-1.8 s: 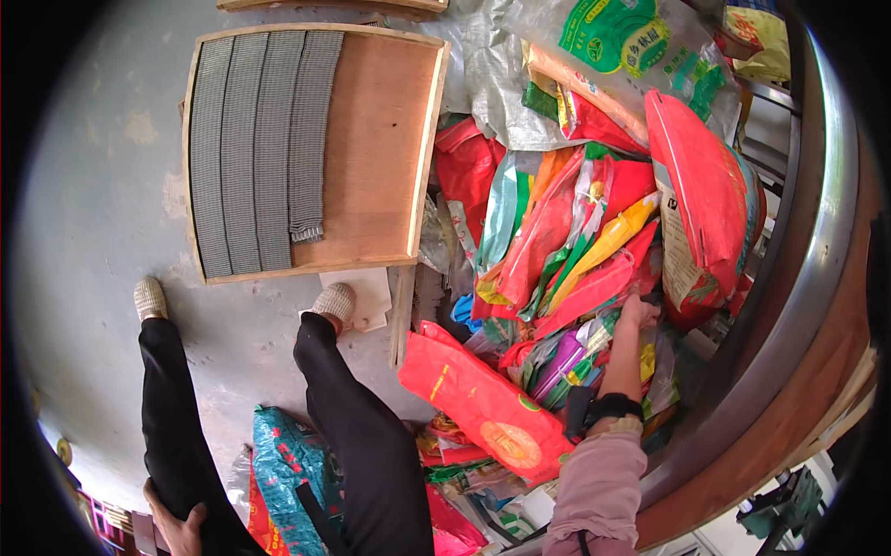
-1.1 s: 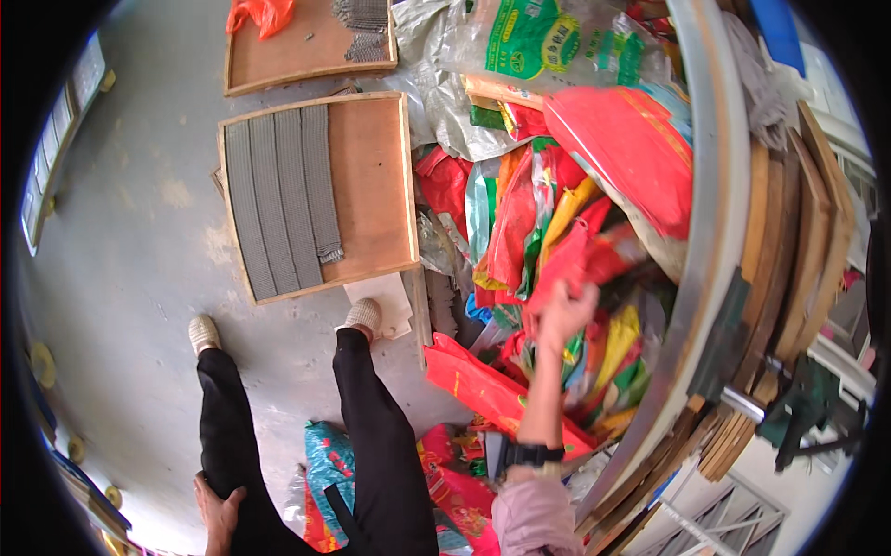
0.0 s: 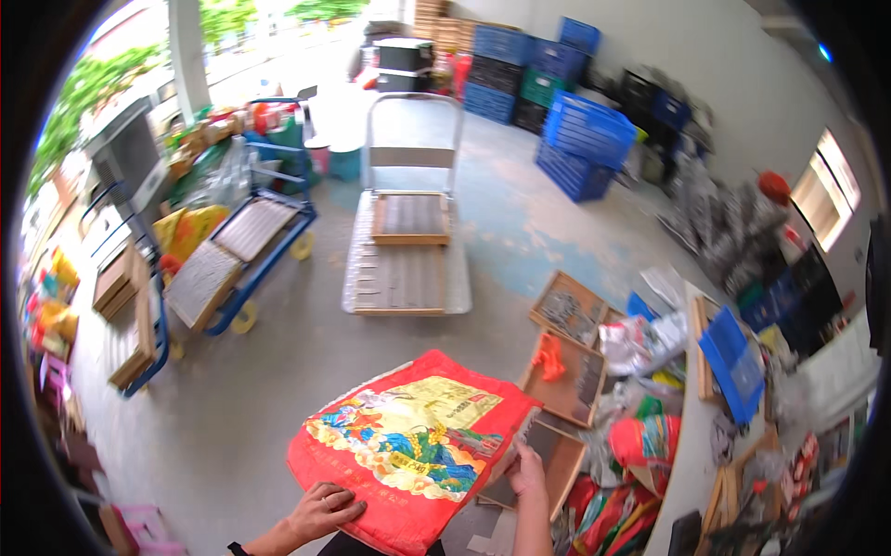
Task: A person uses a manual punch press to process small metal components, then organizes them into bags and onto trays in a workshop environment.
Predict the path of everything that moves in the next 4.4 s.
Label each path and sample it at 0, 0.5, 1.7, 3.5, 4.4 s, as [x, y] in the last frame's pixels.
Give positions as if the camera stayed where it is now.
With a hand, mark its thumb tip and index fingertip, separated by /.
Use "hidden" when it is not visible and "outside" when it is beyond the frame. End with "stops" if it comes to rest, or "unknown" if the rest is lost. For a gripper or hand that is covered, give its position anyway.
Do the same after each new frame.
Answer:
red printed rice bag: [415, 438] [315, 501] [105, 505] hidden hidden
left hand: [340, 513]/[355, 505] outside/[272, 532] unknown
right hand: [522, 439]/[509, 436] [356, 499]/[354, 493] [103, 413]/[108, 431] unknown

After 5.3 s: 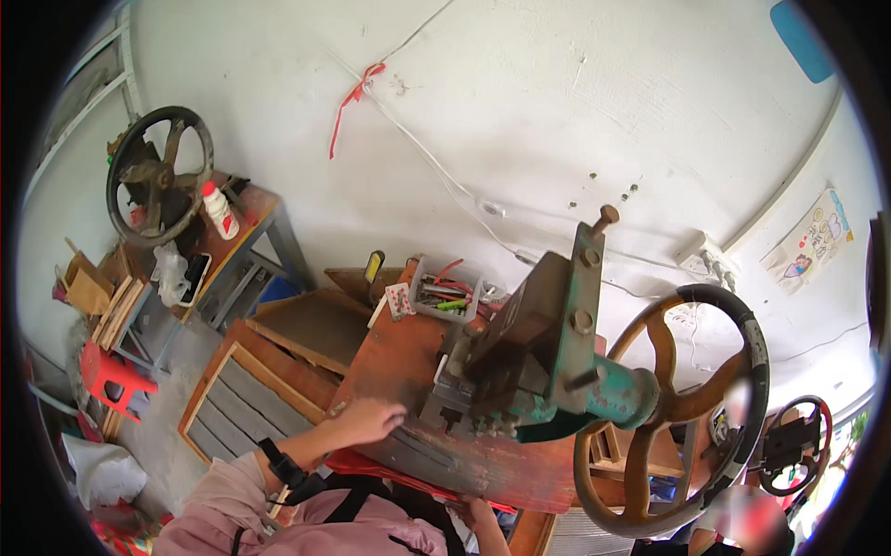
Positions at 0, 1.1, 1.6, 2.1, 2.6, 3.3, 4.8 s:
red printed rice bag: [404, 480] [453, 511] [457, 506] [470, 502] stops
small dark metal die piece: hidden hidden hidden [407, 287] [381, 335] [410, 370] [405, 353]
left hand: [400, 422]/[401, 414] [430, 300]/[430, 301] [435, 304]/[433, 300] [410, 288]/[417, 286] [380, 323]/[390, 328] [424, 354]/[422, 354] [412, 329]/[415, 343]
right hand: [459, 495]/[460, 487] [452, 520]/[455, 518] [454, 527]/[464, 522] [481, 443]/[488, 436] [467, 407]/[480, 393] [460, 399]/[473, 387] [446, 433]/[465, 420]

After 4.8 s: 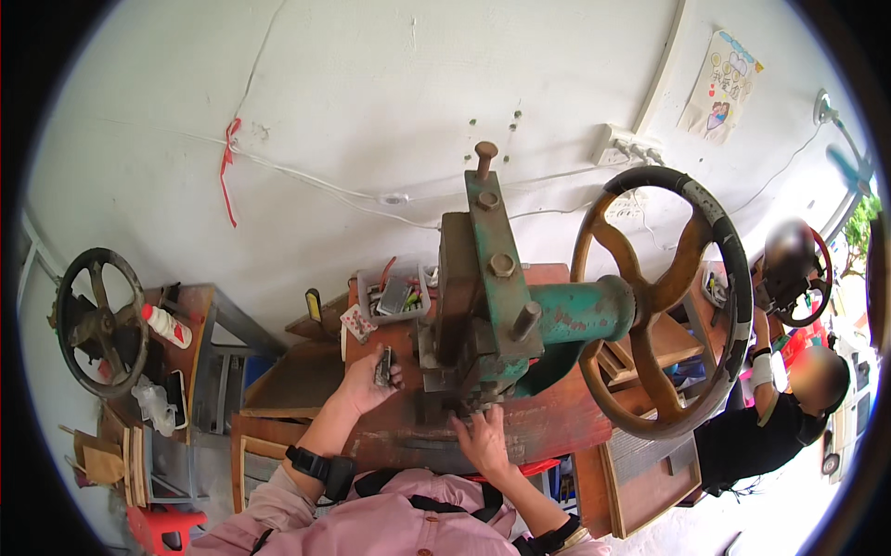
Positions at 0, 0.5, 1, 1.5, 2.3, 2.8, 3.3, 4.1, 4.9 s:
small dark metal die piece: [384, 368] [440, 412] [437, 400] [446, 394] hidden hidden hidden [456, 379] [457, 392]
thin dark metal tool: [454, 409] [451, 426] [459, 414] [471, 396] [495, 414] [493, 420] [491, 426] [494, 425] [480, 403]
left hand: [380, 343]/[389, 355] [435, 399]/[447, 401] [436, 396]/[443, 396] [458, 393]/[462, 387] [458, 367]/[447, 365] [471, 377]/[468, 364] [482, 369]/[469, 360] [471, 377]/[462, 366] [467, 390]/[464, 389]
right hand: [459, 422]/[469, 402] [437, 423]/[443, 418] [457, 418]/[458, 411] [480, 406]/[482, 396] [497, 420]/[497, 411] [499, 424]/[498, 417] [494, 427]/[494, 420] [500, 430]/[499, 424] [478, 409]/[480, 398]

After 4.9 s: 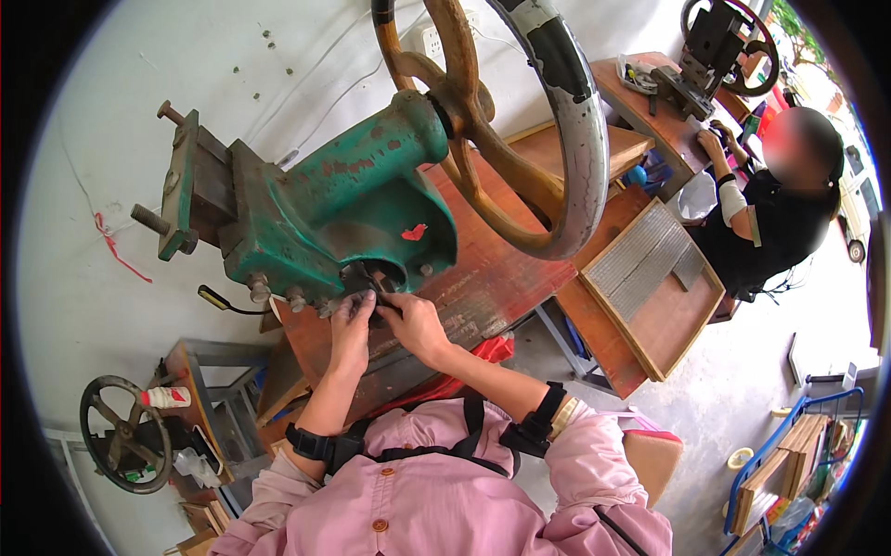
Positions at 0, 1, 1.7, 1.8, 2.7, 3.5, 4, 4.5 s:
small dark metal die piece: [362, 300] hidden [330, 304] [328, 308] [329, 297] [344, 287] [362, 270] hidden
left hand: [368, 294]/[370, 294] [361, 277]/[353, 276] [339, 299]/[326, 298] [338, 300]/[327, 300] [338, 300]/[330, 300] [355, 292]/[344, 292] [370, 278]/[358, 277] [372, 272]/[361, 265]
right hand: [384, 307]/[385, 295] [382, 303]/[383, 290] [386, 278]/[392, 263] [387, 275]/[395, 263] [389, 265]/[407, 255] [380, 255]/[399, 249] [384, 260]/[401, 252] [379, 275]/[388, 264]

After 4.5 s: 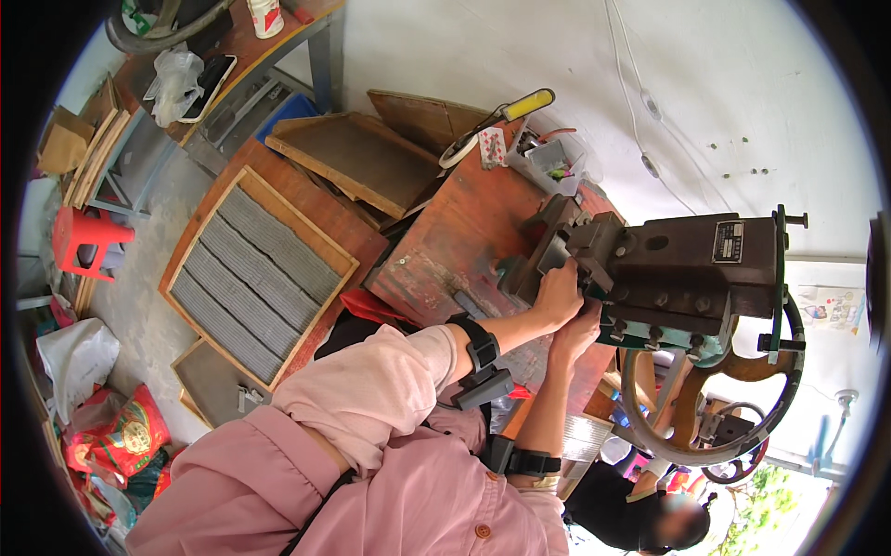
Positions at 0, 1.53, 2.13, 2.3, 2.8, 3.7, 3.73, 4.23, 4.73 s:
red printed rice bag: [373, 306] [373, 306] [373, 306] [373, 306] [373, 306] [422, 342] [420, 340] [423, 377] [441, 351]
pink stool with brown cushion: [517, 545] [517, 545] [517, 545] [517, 545] [517, 545] [444, 510] [443, 507] [426, 505] [430, 485]
small dark metal die piece: hidden hidden [535, 301] [489, 294] [456, 327] hidden hidden hidden hidden
thin dark metal tool: hidden hidden [545, 368] [527, 386] hidden hidden hidden hidden hidden
left hand: [574, 287]/[572, 268] [575, 294]/[556, 251] [530, 299]/[531, 288] [493, 304]/[497, 295] [452, 340]/[459, 329] [410, 322]/[416, 296] [412, 318]/[414, 294] [446, 391]/[446, 384] [472, 385]/[468, 372]
right hand: [574, 296]/[582, 298] [562, 299]/[585, 293] [539, 363]/[553, 354] [523, 385]/[535, 378] [434, 433]/[438, 432] [398, 464]/[398, 464] [399, 466]/[400, 466] [390, 471]/[386, 475] [372, 435]/[371, 432]

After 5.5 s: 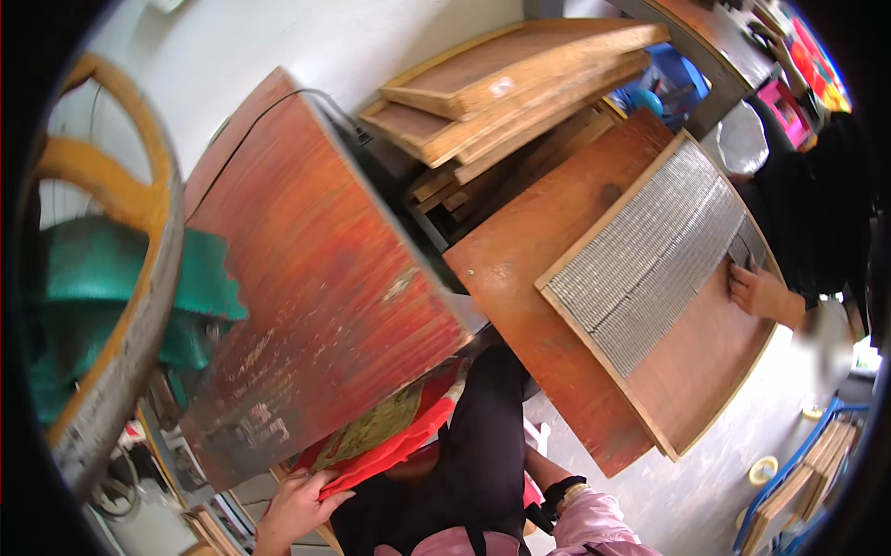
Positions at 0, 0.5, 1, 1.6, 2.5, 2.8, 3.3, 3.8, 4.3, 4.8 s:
red printed rice bag: [383, 438] [342, 459] [375, 478] [349, 462] [390, 468] [434, 461] [391, 424] [399, 436] [398, 443] [416, 447]
left hand: [352, 497]/[333, 479] [327, 468]/[313, 461] [360, 503]/[360, 494] [356, 503]/[332, 495] [344, 470]/[327, 459] [384, 482]/[392, 458] [328, 426]/[340, 414] [324, 416]/[335, 406] [388, 458]/[346, 450] [405, 468]/[397, 460]
right hand: [495, 432]/[495, 427] [534, 394]/[528, 393] [386, 497]/[366, 486] [363, 453]/[375, 449] [375, 481]/[405, 458] [409, 432]/[434, 415] [407, 485]/[394, 481] [434, 508]/[416, 501] [444, 494]/[433, 495] [468, 490]/[455, 498]

